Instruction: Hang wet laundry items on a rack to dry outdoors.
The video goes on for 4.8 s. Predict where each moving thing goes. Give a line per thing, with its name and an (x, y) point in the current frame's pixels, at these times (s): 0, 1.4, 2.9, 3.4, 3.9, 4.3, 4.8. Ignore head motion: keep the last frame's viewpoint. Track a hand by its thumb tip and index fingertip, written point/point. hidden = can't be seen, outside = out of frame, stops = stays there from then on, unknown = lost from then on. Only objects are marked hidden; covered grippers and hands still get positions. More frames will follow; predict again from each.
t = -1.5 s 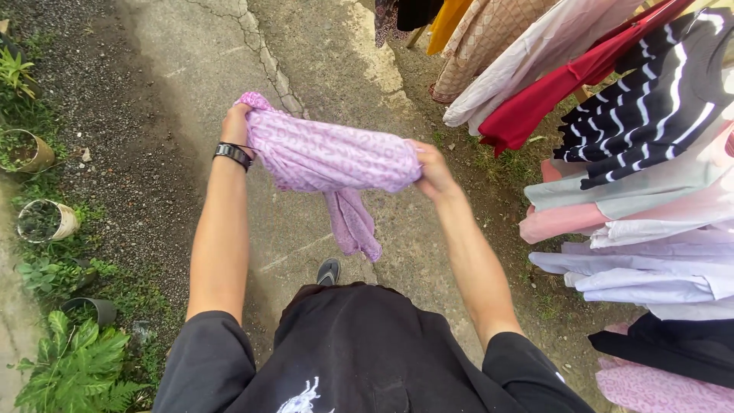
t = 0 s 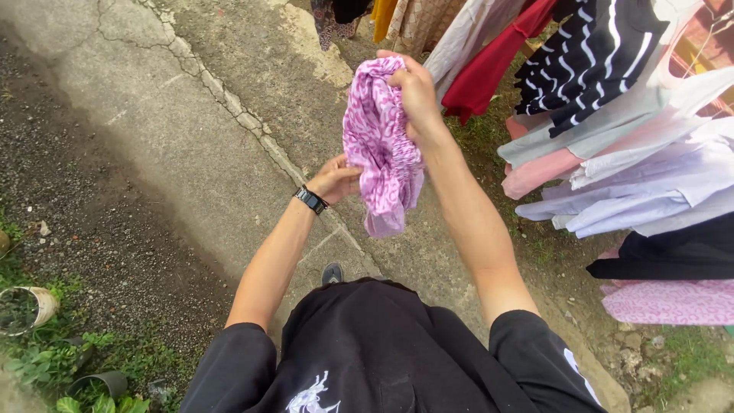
pink leopard-print pants: (382, 143) (388, 111) outside outside outside outside outside
left hand: (362, 170)/(367, 159) (335, 63)/(318, 68) outside unknown
right hand: (392, 81)/(379, 52) (461, 52)/(457, 36) outside unknown

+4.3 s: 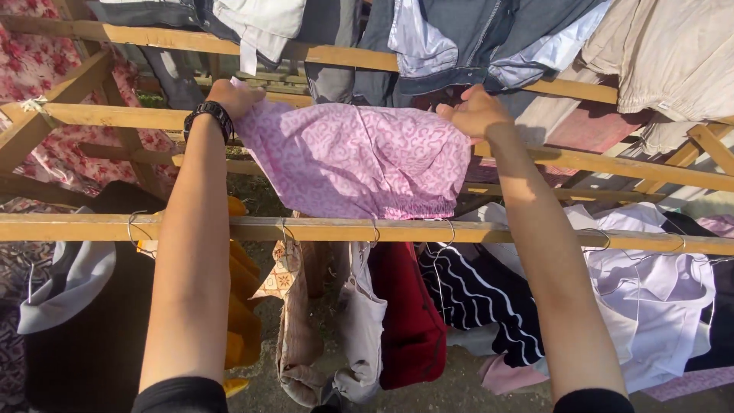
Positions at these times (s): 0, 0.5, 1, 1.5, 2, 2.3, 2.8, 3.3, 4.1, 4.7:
pink leopard-print pants: (358, 158) (351, 108) (369, 136) (357, 170) (370, 161) (360, 144) (345, 198) (350, 194) stops
left hand: (261, 91)/(238, 97) (239, 32)/(244, 40) (271, 76)/(265, 62) (261, 95)/(223, 103) (292, 106)/(293, 120) (284, 90)/(273, 66) (274, 154)/(250, 157) (272, 186)/(265, 186) (338, 224)/(325, 209) (332, 162)/(322, 157)
right hand: (442, 110)/(465, 107) (448, 101)/(456, 106) (449, 116)/(460, 76) (427, 151)/(461, 154) (465, 135)/(453, 136) (465, 117)/(460, 101) (415, 200)/(433, 212) (427, 225)/(432, 225) (357, 243)/(363, 235) (380, 201)/(387, 190)

